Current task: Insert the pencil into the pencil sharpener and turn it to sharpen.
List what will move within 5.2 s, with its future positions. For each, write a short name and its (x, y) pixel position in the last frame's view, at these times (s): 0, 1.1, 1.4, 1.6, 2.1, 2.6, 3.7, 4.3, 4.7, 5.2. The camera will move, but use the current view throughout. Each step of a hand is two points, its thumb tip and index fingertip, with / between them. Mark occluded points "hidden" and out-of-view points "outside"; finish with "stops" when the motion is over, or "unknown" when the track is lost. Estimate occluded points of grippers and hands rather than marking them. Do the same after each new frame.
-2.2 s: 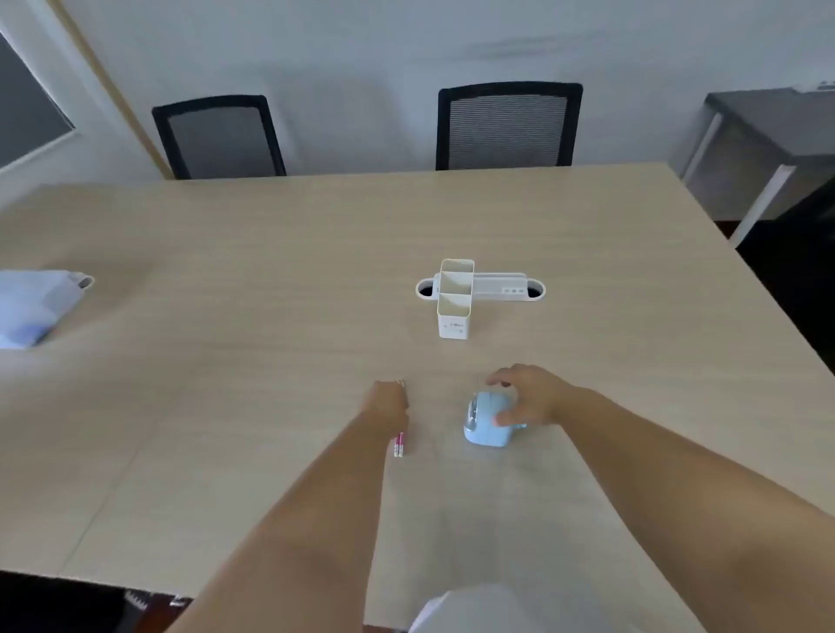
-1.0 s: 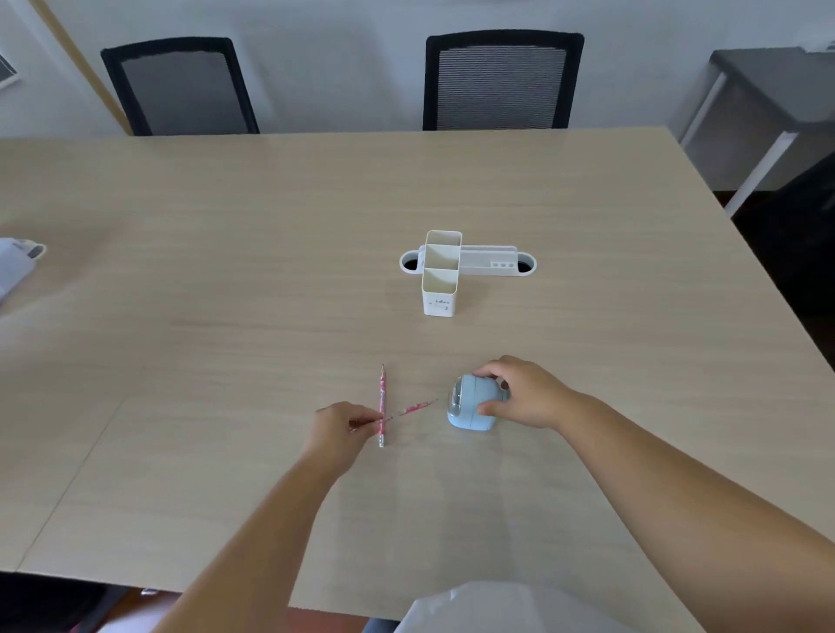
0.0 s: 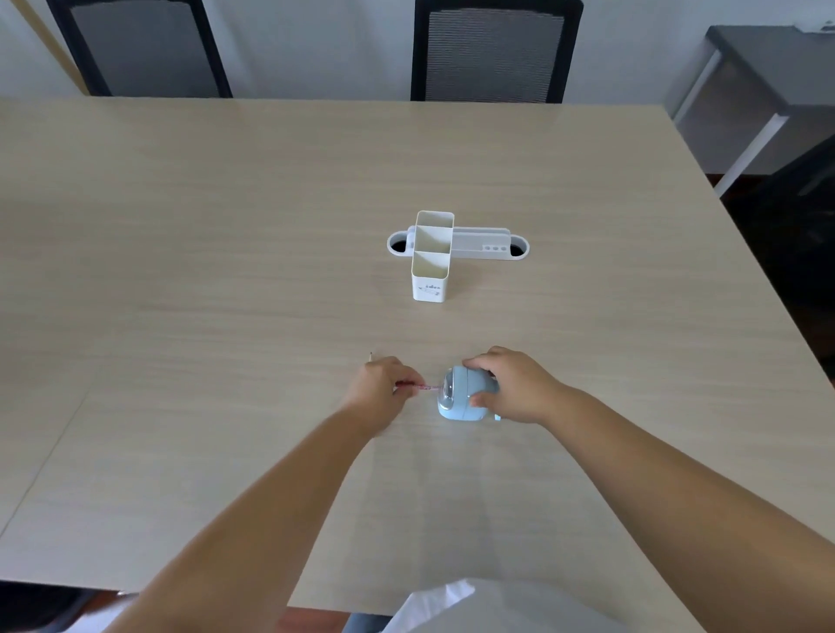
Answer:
left hand: (412, 391)/(422, 386) (478, 421)/(475, 370) (476, 420)/(474, 371) (475, 421)/(475, 371) (474, 422)/(474, 370) (474, 421)/(473, 371) (472, 422)/(473, 375) (480, 423)/(480, 375) (481, 423)/(478, 375) (493, 441)/(488, 353)
right hand: (471, 396)/(463, 361) (511, 424)/(511, 425) (514, 366)/(515, 367) (517, 422)/(520, 431) (515, 409)/(518, 414) (515, 378)/(524, 387) (513, 429)/(516, 437) (520, 370)/(523, 380) (515, 366)/(521, 377) (513, 390)/(507, 356)

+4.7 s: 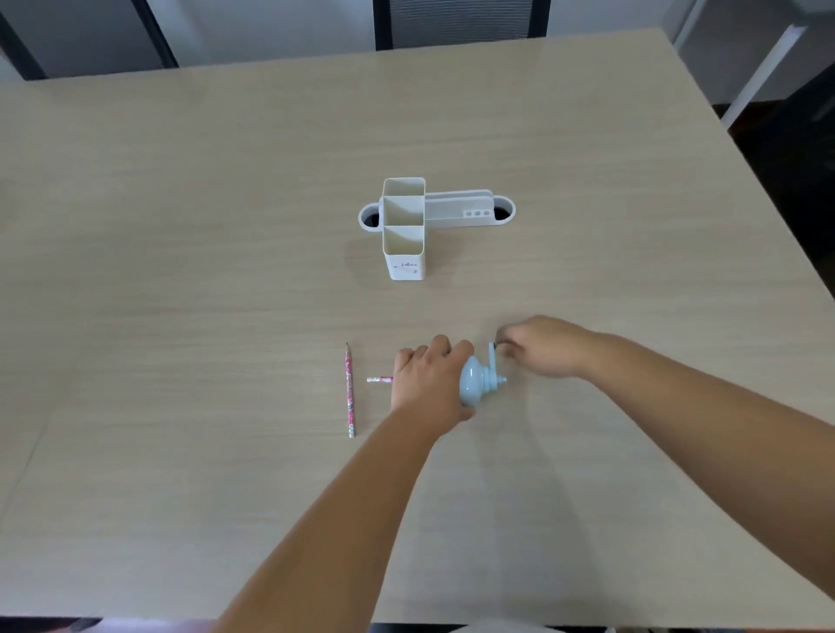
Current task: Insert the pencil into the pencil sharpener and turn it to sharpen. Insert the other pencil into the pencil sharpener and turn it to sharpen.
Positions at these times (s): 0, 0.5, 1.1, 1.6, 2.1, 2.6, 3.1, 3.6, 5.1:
pink patterned pencil: (388, 380) (388, 380) (394, 384) (302, 392) (310, 390) stops
pink patterned pencil: (350, 390) (350, 390) (350, 390) (350, 390) (348, 382) (365, 384) (392, 385) (402, 386) (389, 380)
light blue crank pencil sharpener: (466, 381) (463, 386) (454, 385) (449, 386) (449, 387) (451, 386) (450, 387) (451, 388) (466, 386)
left hand: (469, 412)/(463, 360) (482, 432)/(471, 336) (382, 369)/(392, 371) (315, 406)/(314, 397) (361, 409)/(354, 401) (347, 396)/(361, 385) (376, 386)/(391, 381) (402, 385)/(413, 379) (462, 413)/(460, 358)
right hand: (502, 347)/(510, 359) (498, 377)/(491, 339) (459, 399)/(452, 353) (456, 401)/(450, 353) (458, 400)/(452, 353) (459, 402)/(452, 355) (459, 402)/(451, 356) (458, 402)/(450, 353) (502, 414)/(509, 425)

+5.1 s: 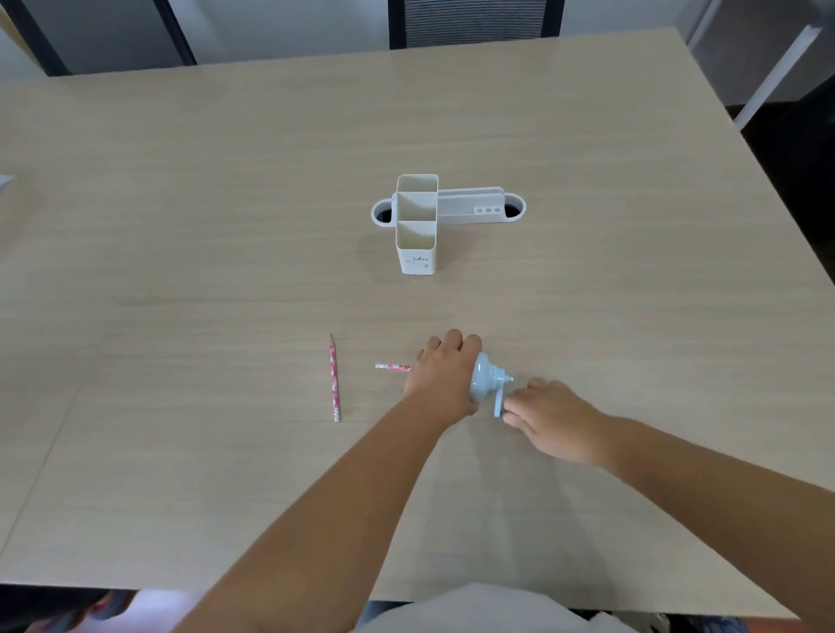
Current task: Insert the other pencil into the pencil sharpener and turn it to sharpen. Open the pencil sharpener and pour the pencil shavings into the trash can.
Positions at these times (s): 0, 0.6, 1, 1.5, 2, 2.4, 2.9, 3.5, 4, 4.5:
pink patterned pencil: (402, 368) (402, 368) (402, 368) (402, 368) (402, 368) (402, 368) (402, 368) (410, 371) (401, 373) (317, 388)
light blue crank pencil sharpener: (475, 377) (472, 376) (474, 377) (475, 376) (473, 376) (475, 377) (473, 378) (459, 376) stops
left hand: (471, 404)/(470, 350) (473, 405)/(471, 351) (471, 405)/(473, 353) (474, 401)/(470, 352) (473, 402)/(469, 351) (472, 401)/(471, 351) (472, 405)/(470, 351) (420, 363)/(428, 366) (400, 370)/(409, 367) (326, 393)/(331, 397)
right hand: (511, 405)/(517, 416) (513, 343)/(520, 353) (515, 353)/(524, 369) (513, 343)/(519, 358) (513, 348)/(514, 354) (515, 342)/(522, 357) (517, 398)/(515, 382) (472, 387)/(458, 351) (461, 395)/(451, 355) (458, 396)/(450, 358)

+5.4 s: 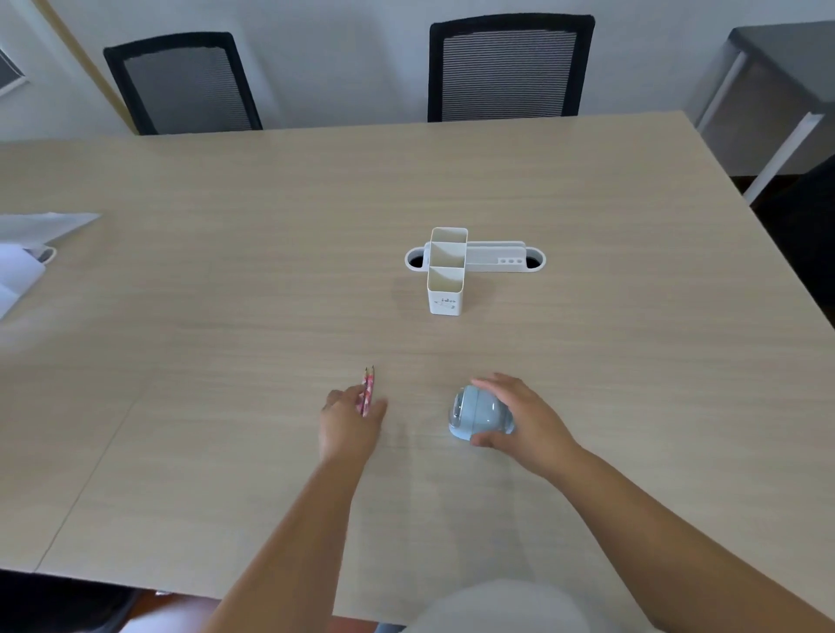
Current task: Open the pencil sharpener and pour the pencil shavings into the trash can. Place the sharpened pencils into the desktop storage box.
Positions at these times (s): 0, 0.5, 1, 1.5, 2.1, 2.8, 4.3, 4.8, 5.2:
light blue crank pencil sharpener: (479, 412) (481, 414) (481, 414) (509, 420) (483, 413) (483, 413) (483, 413) (491, 408) (480, 416)
translucent blue shavings drawer: hidden hidden hidden (576, 447) (820, 619) outside outside (603, 463) (512, 426)
left hand: (383, 402)/(368, 393) (476, 406)/(482, 385) (478, 406)/(483, 386) (544, 449)/(548, 399) (764, 603)/(799, 544) outside/(784, 606) (709, 577)/(734, 536) (505, 421)/(507, 380) (480, 431)/(492, 389)
right hand: (472, 439)/(471, 380) (498, 461)/(505, 440) (487, 443)/(497, 406) (584, 483)/(596, 431) outside outside outside (626, 467)/(629, 465) (527, 424)/(531, 424)

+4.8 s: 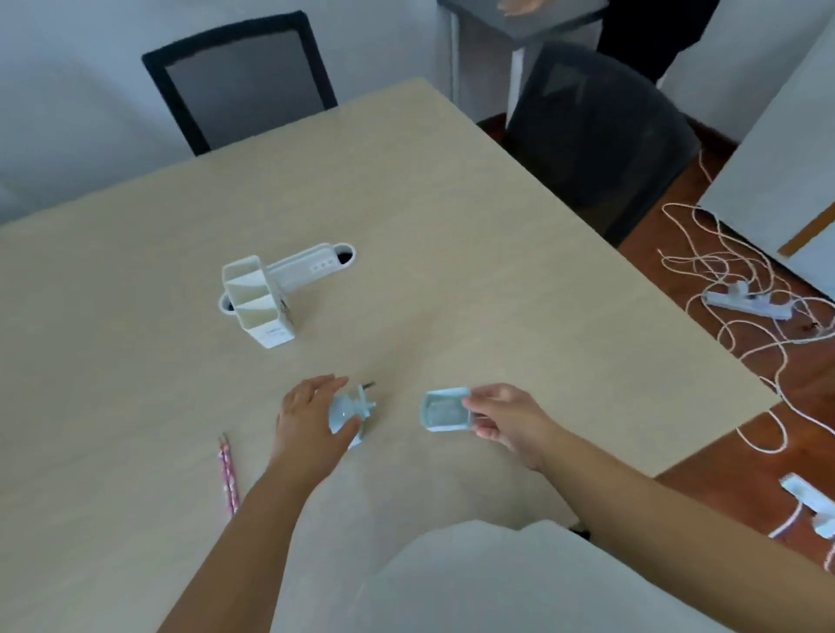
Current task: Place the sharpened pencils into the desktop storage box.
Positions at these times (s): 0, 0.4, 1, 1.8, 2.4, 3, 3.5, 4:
pink patterned pencil: (232, 476) (232, 476) (232, 476) (232, 476) (232, 476) (233, 477) (231, 378) (265, 284)
pink patterned pencil: (226, 479) (226, 479) (213, 485) (194, 495) (155, 562) (158, 525) (150, 426) (182, 307)
light blue crank pencil sharpener: (343, 414) (337, 425) (328, 429) stops
translucent blue shavings drawer: (447, 409) (368, 419) hidden hidden hidden hidden hidden hidden
left hand: (356, 420)/(344, 382) (338, 441)/(334, 397) (251, 444)/(236, 429) (214, 510)/(209, 516) (176, 570)/(177, 563) (173, 540)/(174, 526) (174, 436)/(169, 434) (200, 313)/(202, 310)
right hand: (464, 402)/(467, 399) (382, 409)/(382, 408) (385, 393)/(373, 390) (339, 401)/(321, 401) (225, 500)/(213, 510) (206, 489)/(221, 487) (194, 386)/(202, 376) (241, 286)/(249, 287)

